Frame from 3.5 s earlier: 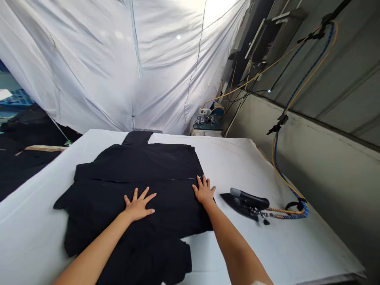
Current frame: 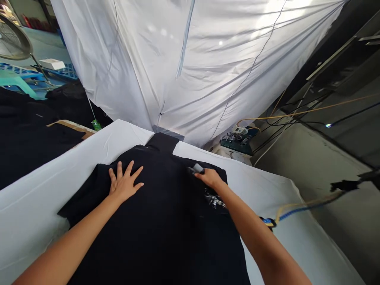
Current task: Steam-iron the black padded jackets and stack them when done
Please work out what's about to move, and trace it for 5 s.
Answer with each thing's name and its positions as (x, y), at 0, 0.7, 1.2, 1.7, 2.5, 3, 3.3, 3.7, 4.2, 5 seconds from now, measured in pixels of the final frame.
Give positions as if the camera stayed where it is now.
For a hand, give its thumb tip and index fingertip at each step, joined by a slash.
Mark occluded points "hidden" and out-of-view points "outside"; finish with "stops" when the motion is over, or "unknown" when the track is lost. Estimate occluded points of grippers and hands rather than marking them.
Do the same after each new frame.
black padded jacket: (160, 218) (158, 214) (152, 211) (141, 213) (145, 223) (158, 233) (160, 232) (162, 242) (152, 251) (133, 272)
steam iron with hose: (206, 186) (213, 173) (159, 160) (134, 157) (178, 202) (204, 216) (237, 231) (202, 259) outside (117, 253)
left hand: (141, 182)/(141, 168) (144, 185)/(138, 169) (104, 163)/(98, 167) (90, 165)/(89, 167) (110, 200)/(113, 197) (139, 267)/(136, 219) (141, 264)/(132, 228) outside/(121, 248) unknown
right hand: (195, 174)/(202, 175) (197, 161)/(205, 163) (145, 155)/(154, 153) (115, 152)/(129, 150) (164, 202)/(172, 196) (195, 221)/(197, 209) (230, 235)/(229, 225) (186, 257)/(193, 243) (221, 268)/(229, 264) (98, 240)/(125, 223)

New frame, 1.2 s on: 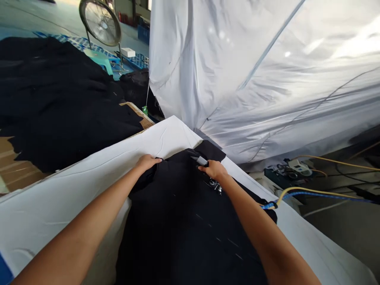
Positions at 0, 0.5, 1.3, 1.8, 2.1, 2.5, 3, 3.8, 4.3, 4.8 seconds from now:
black padded jacket: (190, 226) (182, 225) (189, 241) (197, 257) (203, 261) (208, 278) outside outside outside outside
steam iron with hose: (208, 174) (185, 162) (223, 233) (249, 265) outside outside outside (181, 255) (166, 284) (144, 222)
left hand: (160, 159)/(153, 159) (151, 157)/(148, 157) (170, 205)/(170, 202) outside/(178, 230) outside/(177, 241) outside/(169, 261) unknown
right hand: (199, 166)/(206, 166) (173, 152)/(182, 153) (214, 230)/(218, 223) (244, 271)/(242, 253) outside outside outside (159, 248)/(178, 236) outside/(161, 266) (117, 224)/(140, 211)

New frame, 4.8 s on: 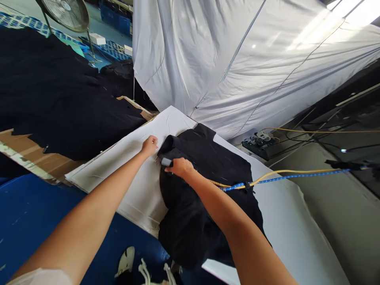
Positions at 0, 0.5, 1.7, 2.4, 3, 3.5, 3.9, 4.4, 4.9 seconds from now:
black padded jacket: (208, 190) (208, 190) (218, 198) (223, 188) (222, 189) (209, 166) (204, 166) (203, 181) (207, 179)
steam iron with hose: (177, 174) (200, 211) (282, 247) stops
left hand: (157, 143)/(158, 142) (149, 149)/(152, 146) (196, 190)/(195, 180) (196, 190)/(192, 185) (210, 193)/(211, 186) (200, 145)/(201, 142) (199, 147)/(203, 143) (193, 149)/(194, 147) (203, 143)/(202, 140)
right hand: (166, 172)/(174, 167) (189, 208)/(195, 200) (237, 245)/(236, 234) (258, 196)/(254, 195) (235, 175)/(234, 169) (217, 138)/(215, 139) (215, 132)/(216, 132) (244, 172)/(240, 169) (224, 190)/(228, 184)

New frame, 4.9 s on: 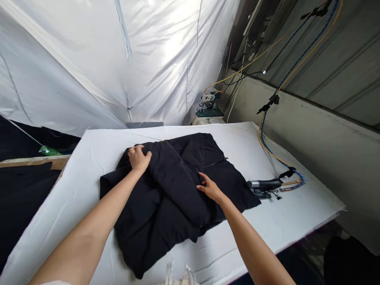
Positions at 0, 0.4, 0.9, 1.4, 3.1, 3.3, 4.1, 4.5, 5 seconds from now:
black padded jacket: (172, 194) (170, 191) (170, 188) (174, 186) (191, 189) (192, 191) (168, 198) (162, 194) (161, 194)
steam iron with hose: (264, 188) (264, 188) (264, 188) (264, 188) (262, 189) (262, 182) (167, 157) (156, 149) (191, 159)
left hand: (148, 152)/(145, 148) (189, 185)/(187, 173) (195, 179)/(189, 169) (195, 179)/(188, 170) (218, 214)/(218, 194) (221, 213)/(218, 193) (125, 190)/(128, 182) (116, 194)/(121, 186) (115, 196)/(120, 187)
right hand: (197, 186)/(199, 173) (217, 214)/(214, 200) (214, 195)/(214, 193) (208, 195)/(213, 195) (256, 186)/(252, 180) (254, 172)/(258, 173) (152, 156)/(163, 151) (140, 148)/(153, 144) (179, 152)/(190, 152)

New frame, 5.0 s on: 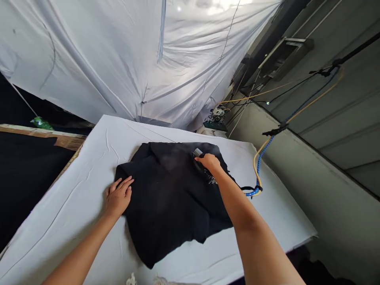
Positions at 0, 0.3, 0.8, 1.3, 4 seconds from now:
black padded jacket: (172, 194) (173, 194) (170, 191) (176, 191) (188, 196)
steam iron with hose: (204, 167) (210, 186) (206, 163) (194, 214) (243, 186)
left hand: (129, 188)/(134, 180) (140, 180)/(144, 175) (139, 185)/(144, 179) (146, 177)/(151, 171) unknown
right hand: (195, 158)/(204, 160) (199, 175)/(208, 176) (196, 154)/(204, 156) (184, 218)/(193, 207) (222, 206)/(232, 198)

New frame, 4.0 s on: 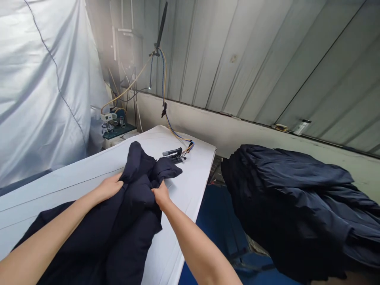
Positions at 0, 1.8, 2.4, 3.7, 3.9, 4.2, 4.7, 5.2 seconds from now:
black padded jacket: (113, 222) (322, 205) (320, 198) hidden hidden hidden hidden hidden

